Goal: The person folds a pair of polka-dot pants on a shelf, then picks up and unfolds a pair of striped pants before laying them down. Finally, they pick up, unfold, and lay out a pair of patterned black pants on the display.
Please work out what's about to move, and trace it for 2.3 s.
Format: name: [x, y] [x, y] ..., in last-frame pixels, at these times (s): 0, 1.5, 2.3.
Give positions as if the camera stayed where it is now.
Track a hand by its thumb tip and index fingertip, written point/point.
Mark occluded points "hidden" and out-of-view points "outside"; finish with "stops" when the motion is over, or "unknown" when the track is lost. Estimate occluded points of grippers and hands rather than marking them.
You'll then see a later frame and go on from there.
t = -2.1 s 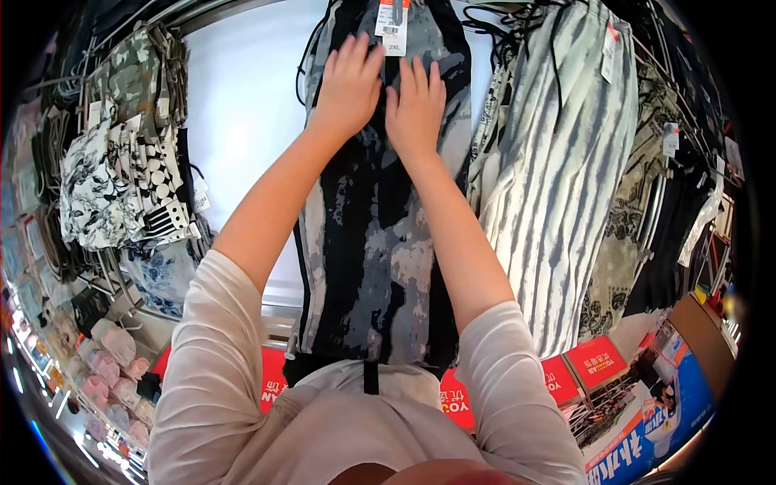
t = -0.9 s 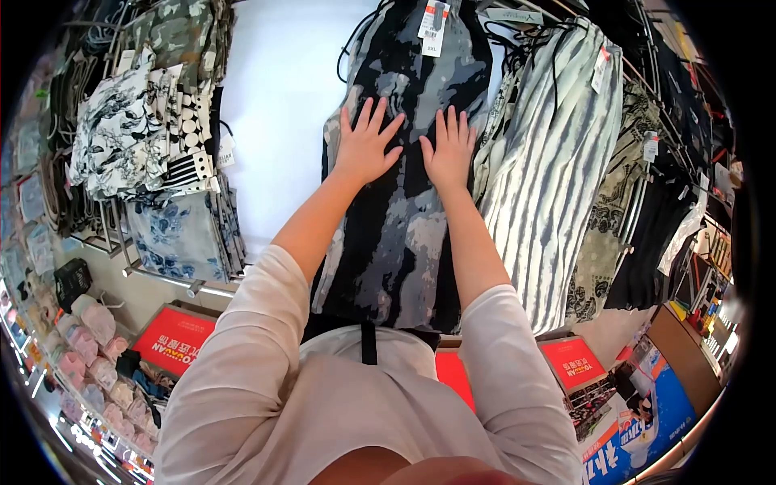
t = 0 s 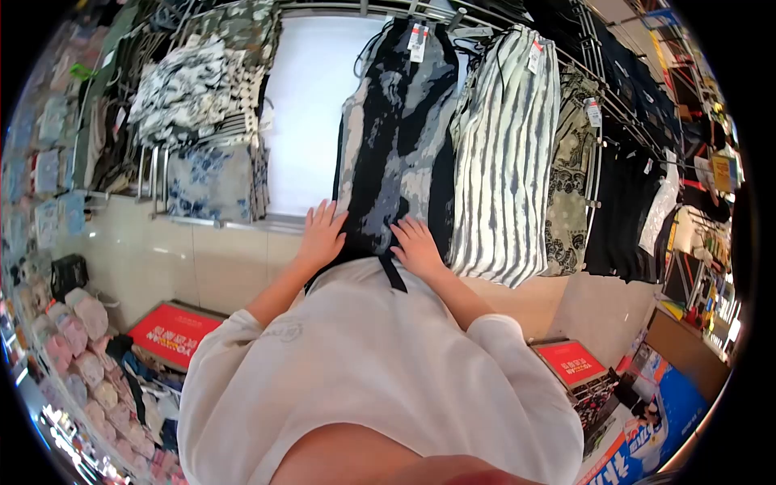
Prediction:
left hand: [341, 231]/[343, 209] [340, 441]/[332, 443] [350, 440]/[335, 447]
right hand: [396, 244]/[396, 222] [339, 382]/[326, 378] [343, 401]/[336, 395]

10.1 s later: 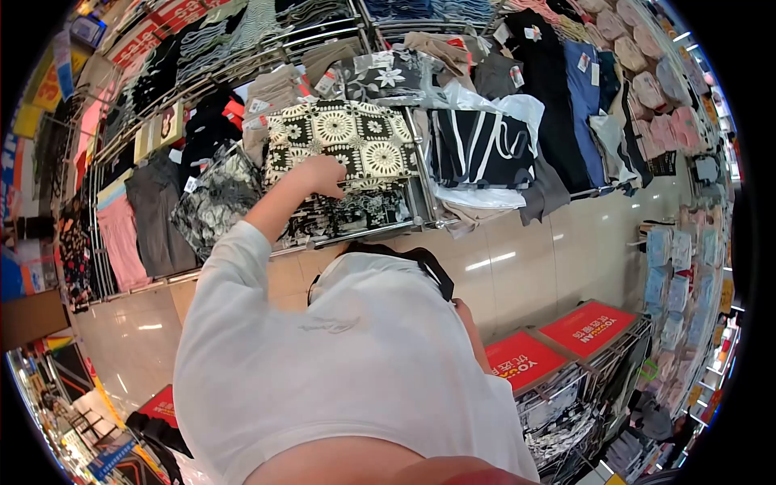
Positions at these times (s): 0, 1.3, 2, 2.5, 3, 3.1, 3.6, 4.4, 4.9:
black pants with white stripes: [480, 148] [503, 147] [506, 136] [516, 140] [511, 119] [511, 118] [521, 127] [518, 117] [515, 111]
left hand: [342, 195]/[340, 177] [472, 163]/[475, 157] [472, 152]/[475, 142] [511, 179]/[524, 159] [491, 103]/[488, 102] [491, 100]/[489, 99] [502, 113]/[505, 109] [499, 166]/[514, 157] [489, 106]/[485, 107]
right hand: [448, 300]/[451, 297] [497, 325]/[496, 325] [498, 323]/[497, 323] [505, 313]/[504, 313] [491, 319]/[489, 321] unknown

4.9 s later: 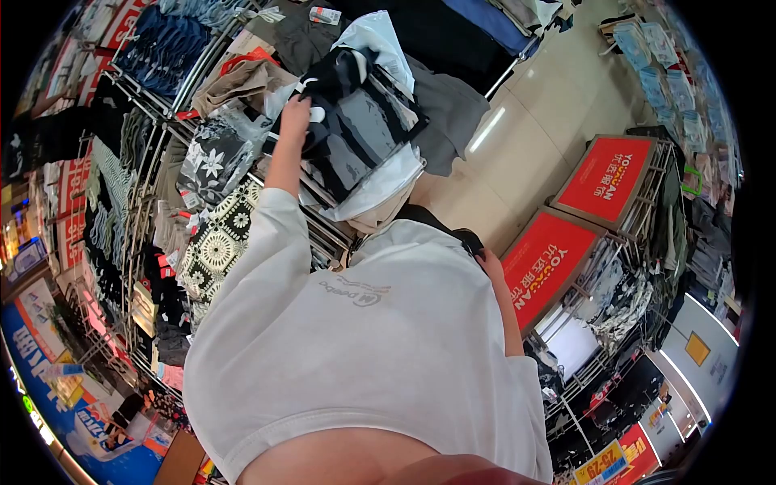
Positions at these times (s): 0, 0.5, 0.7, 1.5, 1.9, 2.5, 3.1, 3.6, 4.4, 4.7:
black pants with white stripes: [325, 91] [341, 92] [333, 94] [337, 84] [241, 65] [251, 114] [272, 110] stops
black and gray patterned pants: [364, 133] [364, 133] [364, 133] [364, 133] [364, 133] [364, 133] [361, 130] [363, 122] [413, 170] [416, 185]
left hand: [310, 94]/[311, 94] [318, 96]/[316, 96] [341, 100]/[323, 86] [332, 101]/[337, 88] [202, 63]/[202, 48] [288, 125]/[288, 108] [338, 109]/[330, 95] [387, 151]/[391, 146] [470, 257]/[476, 250] [472, 280]/[477, 276]
right hand: [475, 252]/[479, 246] [472, 258]/[475, 255] [474, 261]/[476, 259] [471, 265]/[474, 261] [469, 256]/[471, 252] [467, 253]/[470, 248] [464, 255]/[467, 250] [465, 256]/[468, 252] [481, 209]/[464, 204] [493, 200]/[468, 197]

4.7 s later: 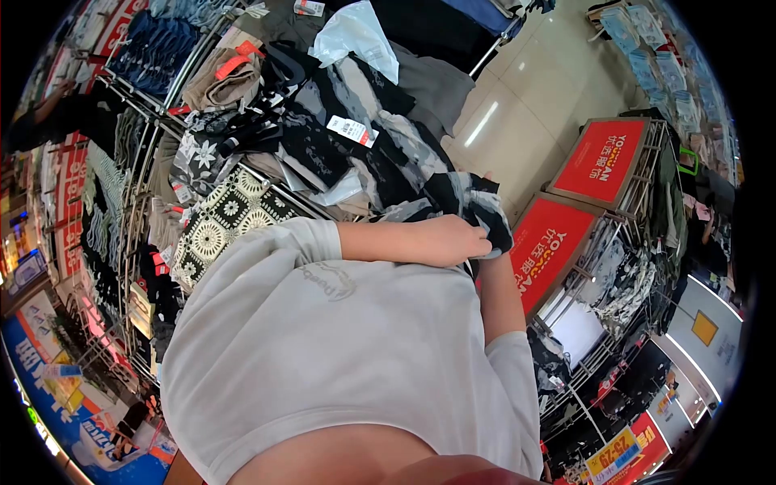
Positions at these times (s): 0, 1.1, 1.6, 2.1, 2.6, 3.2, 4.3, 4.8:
black and gray patterned pants: [406, 164] [532, 294] [524, 353] [514, 412] [494, 426] [524, 430] [528, 397] [539, 416]
left hand: [467, 250]/[472, 245] [473, 369]/[479, 368] [489, 325]/[508, 312] [518, 429]/[551, 419] [506, 444]/[515, 443] [550, 452]/[566, 454] [536, 410]/[546, 408] [569, 437]/[572, 444]
right hand: [484, 174]/[459, 172] [589, 308]/[593, 294] [547, 425]/[565, 421] [523, 437]/[544, 437] [495, 447]/[511, 446] [534, 465]/[541, 466] [508, 423]/[520, 426] [538, 460]/[537, 461]

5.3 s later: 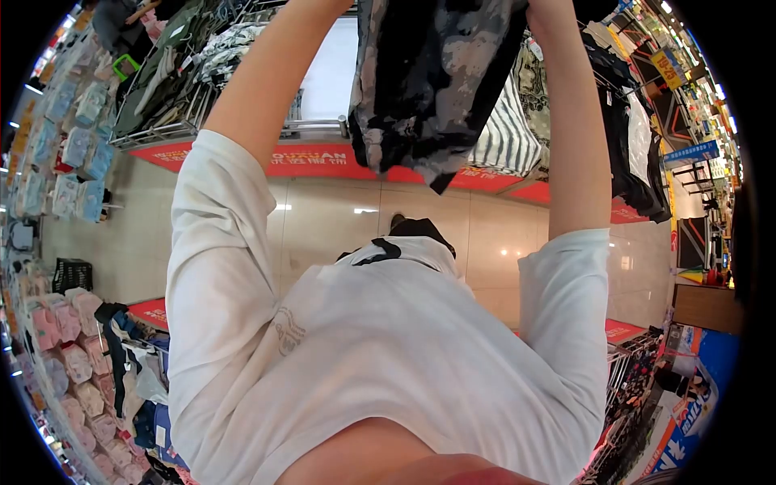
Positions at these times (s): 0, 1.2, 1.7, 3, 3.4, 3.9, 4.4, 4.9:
black and gray patterned pants: [430, 79] [402, 75] [397, 89] [399, 94] [391, 87] [391, 87] hidden hidden
left hand: outside [393, 18]/[393, 21] [389, 16]/[384, 17] [378, 70]/[372, 57] [395, 114]/[391, 102] [327, 272]/[322, 269] [302, 354]/[297, 353] [325, 435]/[330, 440]
right hand: outside [421, 17]/[420, 20] [413, 15]/[417, 16] [410, 48]/[415, 38] [390, 92]/[390, 77] [309, 275]/[297, 276] [296, 360]/[292, 364] [260, 399]/[262, 400]

